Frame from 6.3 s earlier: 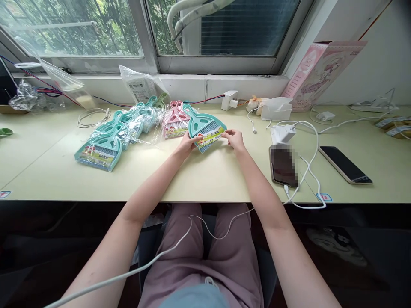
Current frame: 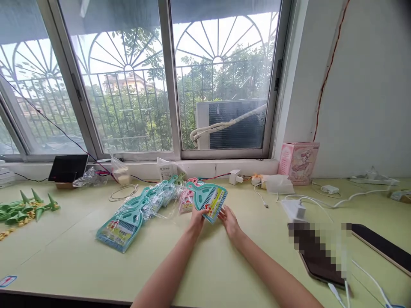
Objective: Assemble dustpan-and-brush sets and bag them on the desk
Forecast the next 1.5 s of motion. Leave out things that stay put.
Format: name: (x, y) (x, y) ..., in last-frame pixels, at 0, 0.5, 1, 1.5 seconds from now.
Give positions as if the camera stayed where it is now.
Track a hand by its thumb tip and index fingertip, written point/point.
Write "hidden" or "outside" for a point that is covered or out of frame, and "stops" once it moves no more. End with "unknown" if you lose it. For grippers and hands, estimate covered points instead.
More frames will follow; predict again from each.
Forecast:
teal dustpan-and-brush set: (209, 199) (220, 201) (221, 201) (223, 203)
left hand: (210, 208)/(203, 197) (219, 214)/(212, 198) (220, 215)/(214, 199) (223, 216)/(217, 200)
right hand: (223, 203)/(224, 203) (223, 210)/(227, 207) (226, 211)/(227, 207) (233, 208)/(231, 207)

